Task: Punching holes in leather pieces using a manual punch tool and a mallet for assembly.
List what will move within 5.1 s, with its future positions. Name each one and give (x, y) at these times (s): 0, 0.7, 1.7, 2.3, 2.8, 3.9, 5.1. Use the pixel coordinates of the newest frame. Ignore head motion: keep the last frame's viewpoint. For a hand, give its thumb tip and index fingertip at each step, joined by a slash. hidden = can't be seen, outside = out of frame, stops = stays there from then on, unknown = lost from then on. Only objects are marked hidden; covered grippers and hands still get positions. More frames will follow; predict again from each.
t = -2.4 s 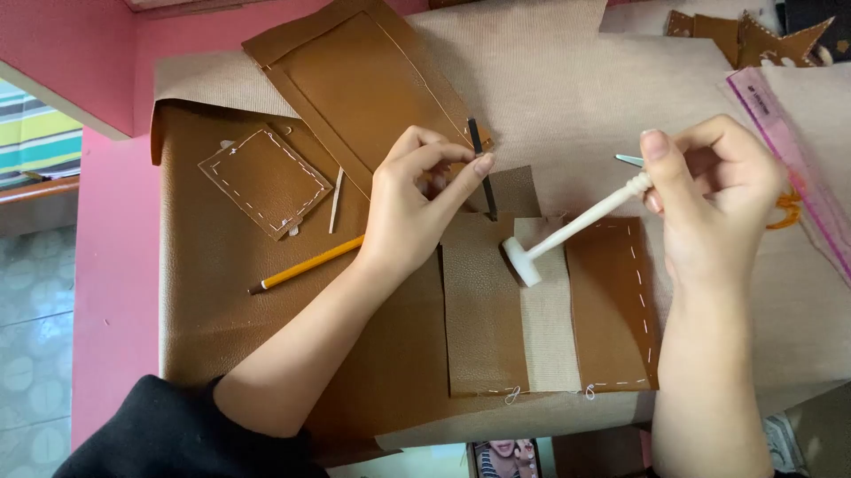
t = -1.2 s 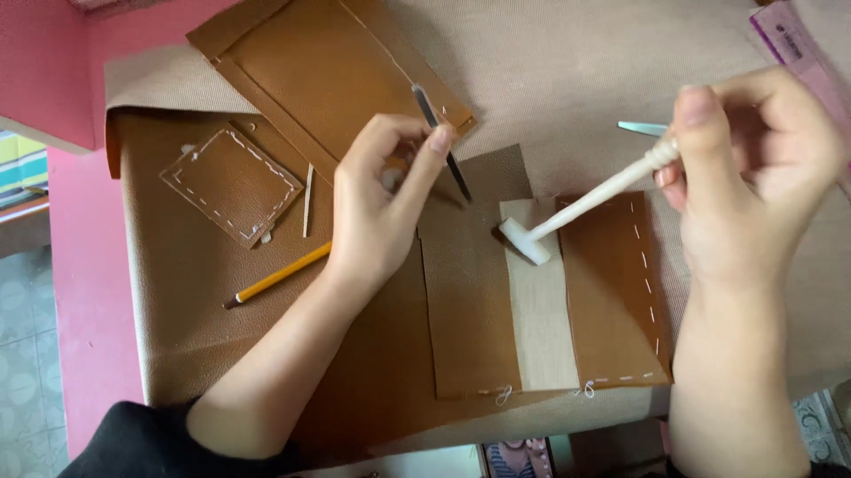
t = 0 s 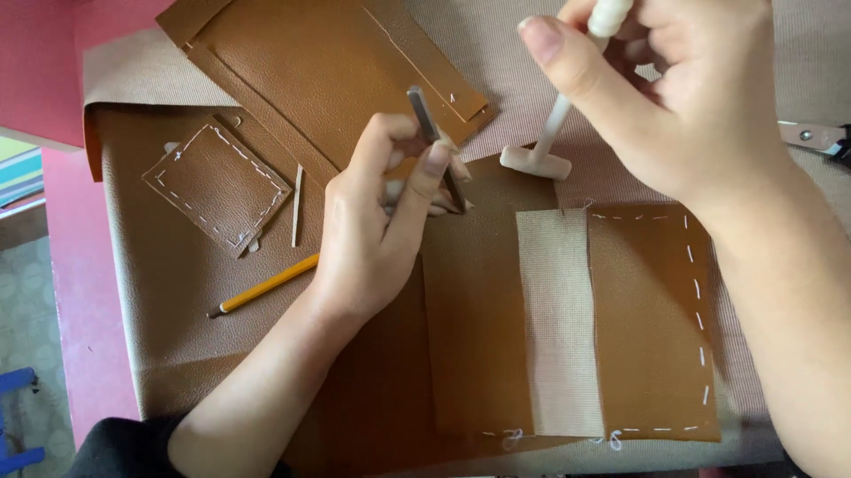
white plastic mallet: (555, 121) (556, 169) (555, 184) (556, 188) (557, 188) (557, 197) (557, 199)
dark metal punch tool: (436, 147) (466, 174) (488, 194) stops
left hand: (440, 153)/(438, 151) (468, 188)/(467, 166) (494, 210)/(481, 195) (495, 212)/(482, 190) (496, 213)/(479, 195) (496, 217)/(471, 207) (497, 216)/(473, 208)
right hand: (539, 26)/(567, 62) (518, 55)/(583, 118) (490, 93)/(571, 137) (492, 100)/(569, 136) (490, 101)/(572, 146) (489, 109)/(570, 152) (489, 112)/(571, 153)

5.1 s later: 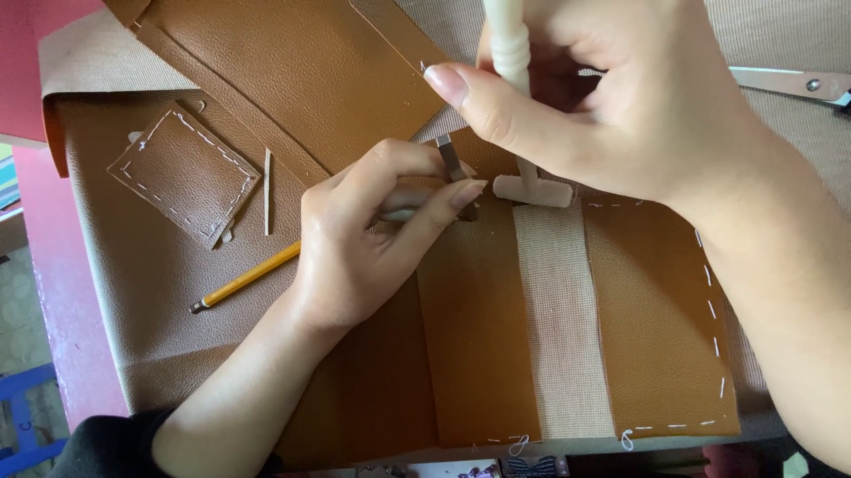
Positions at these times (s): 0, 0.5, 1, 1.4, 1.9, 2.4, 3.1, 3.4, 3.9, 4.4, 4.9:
white plastic mallet: (527, 167) (525, 161) (524, 160) (525, 160) (526, 160) (526, 160) (525, 160) (522, 161) (582, 172) (670, 290) (509, 358)
dark metal punch tool: (456, 174) (460, 179) (445, 165) (443, 162) (449, 167) (452, 168) (457, 172) (460, 176) (456, 182) (466, 181) (443, 161)
left hand: (468, 191)/(440, 183) (470, 201)/(449, 193) (458, 181)/(434, 176) (455, 178)/(432, 173) (460, 183)/(436, 177) (461, 188)/(437, 183) (466, 194)/(446, 187) (472, 200)/(446, 190) (462, 207)/(427, 204) (462, 213)/(442, 196) (456, 180)/(429, 167)
right hand: (447, 72)/(539, 115) (448, 67)/(541, 116) (453, 66)/(543, 116) (452, 65)/(543, 113) (450, 66)/(537, 117) (453, 66)/(540, 117) (451, 70)/(537, 117) (450, 73)/(531, 115) (569, 128)/(594, 147) (720, 366)/(706, 293) (520, 389)/(529, 362)

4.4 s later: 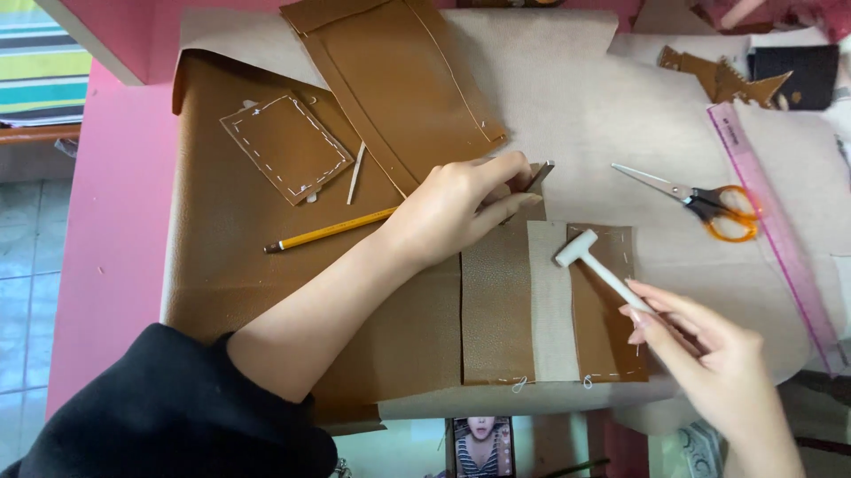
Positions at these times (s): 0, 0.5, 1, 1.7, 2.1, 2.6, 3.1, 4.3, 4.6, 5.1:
white plastic mallet: (616, 284) (518, 321) (500, 312) (500, 313) stops
dark metal punch tool: (533, 185) (516, 172) (520, 172) (516, 168) (510, 153) (518, 172) (520, 174) (532, 187) (503, 162) (510, 168)
left hand: (522, 205)/(517, 190) (522, 185)/(505, 175) (525, 186)/(507, 173) (523, 176)/(505, 171) (518, 163)/(498, 164) (525, 184)/(510, 174) (528, 188)/(511, 175) (531, 208)/(522, 187) (512, 167)/(497, 164) (520, 181)/(499, 172)
right hand: (643, 326)/(634, 287) (525, 343)/(533, 322) (515, 328)/(517, 319) (513, 329)/(516, 315) (514, 328)/(517, 314) (511, 328)/(515, 314) (511, 328)/(514, 317) (509, 329)/(517, 320) (510, 329)/(518, 320) (509, 322)/(518, 322)

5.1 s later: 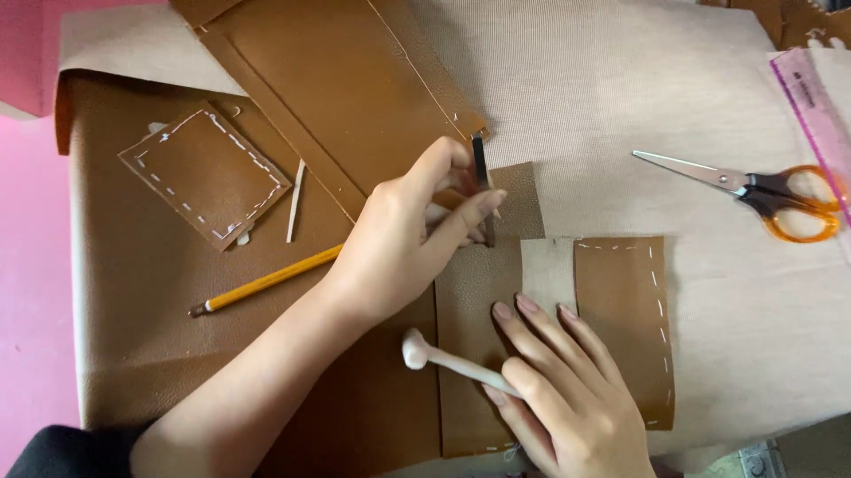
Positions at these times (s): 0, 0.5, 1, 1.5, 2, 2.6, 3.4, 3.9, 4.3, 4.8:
dark metal punch tool: (483, 185) (485, 185) (488, 186) (490, 188) (489, 190) (489, 188) (488, 188) (488, 187) (487, 187) (496, 198)
left hand: (497, 202)/(470, 190) (495, 203)/(478, 194) (499, 204)/(477, 195) (499, 207)/(486, 197) (498, 209)/(480, 200) (501, 207)/(482, 201) (500, 210)/(479, 200) (500, 207)/(481, 197) (498, 207)/(479, 198) (503, 220)/(489, 204)
right hand: (495, 382)/(508, 379) (491, 380)/(511, 374) (495, 371)/(513, 382) (503, 369)/(516, 390) (505, 368)/(514, 387) (502, 370)/(517, 392) (512, 372)/(519, 391) (511, 371)/(519, 390) (509, 368)/(520, 394) (498, 380)/(512, 381)

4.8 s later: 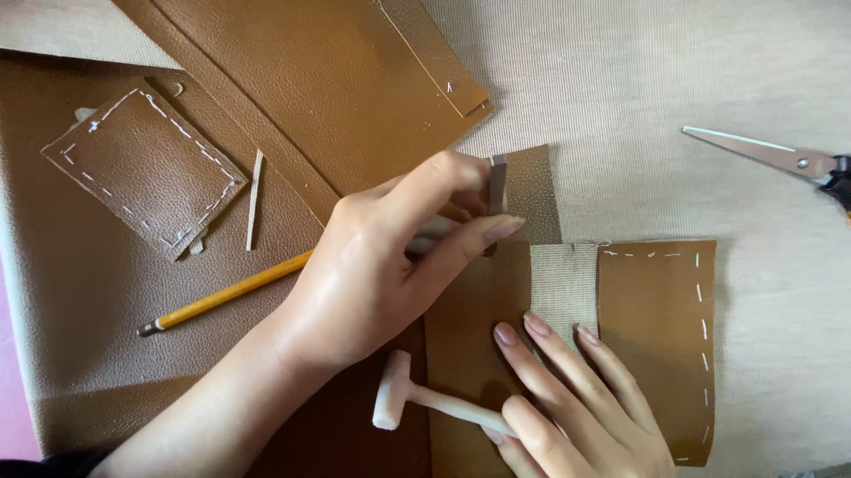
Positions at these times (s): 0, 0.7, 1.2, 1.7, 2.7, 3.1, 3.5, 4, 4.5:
white plastic mallet: (465, 412) outside outside outside (741, 326) (733, 328) (734, 332) (717, 337) (706, 343)
dark metal punch tool: (495, 202) (519, 250) (529, 245) (536, 239) (532, 245) (530, 242) (533, 252) (503, 263) (502, 263)
left hand: (503, 231)/(485, 209) (505, 267)/(488, 257) (513, 266)/(496, 250) (503, 257)/(503, 247) (519, 267)/(502, 252) (518, 263)/(500, 245) (528, 281)/(499, 249) (524, 304)/(541, 261) (516, 295)/(549, 253)
right hand: (496, 418)/(515, 415) outside outside outside (808, 410)/(800, 348) (790, 414)/(772, 342) (791, 418)/(767, 349) (770, 418)/(757, 354) (751, 423)/(749, 366)

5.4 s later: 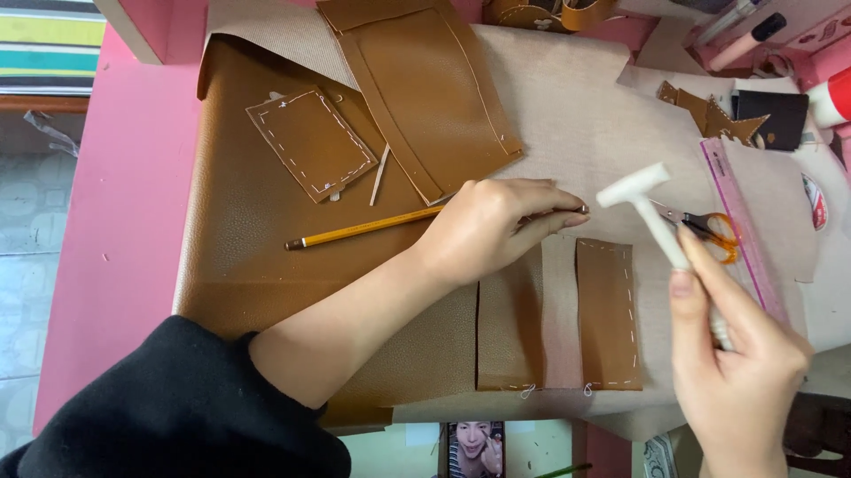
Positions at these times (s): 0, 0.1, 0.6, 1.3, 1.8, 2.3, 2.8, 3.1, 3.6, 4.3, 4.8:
white plastic mallet: (665, 239) (655, 246) (637, 247) (628, 246) (627, 246) stops
left hand: (576, 224)/(584, 213) (576, 224)/(584, 213) (570, 224)/(575, 217) (571, 227)/(575, 220) (570, 228)/(572, 220) (571, 228)/(571, 222) (568, 226)/(570, 223) (568, 228)/(568, 225) (563, 226)/(572, 221) stops
right hand: (687, 274)/(693, 238) (674, 272)/(680, 239) (650, 280)/(652, 246) (644, 280)/(644, 247) (639, 281)/(639, 246) (629, 284)/(628, 254) (624, 282)/(618, 256) (624, 282)/(619, 257) (626, 277)/(619, 253) (633, 277)/(627, 250) (628, 280)/(620, 253)

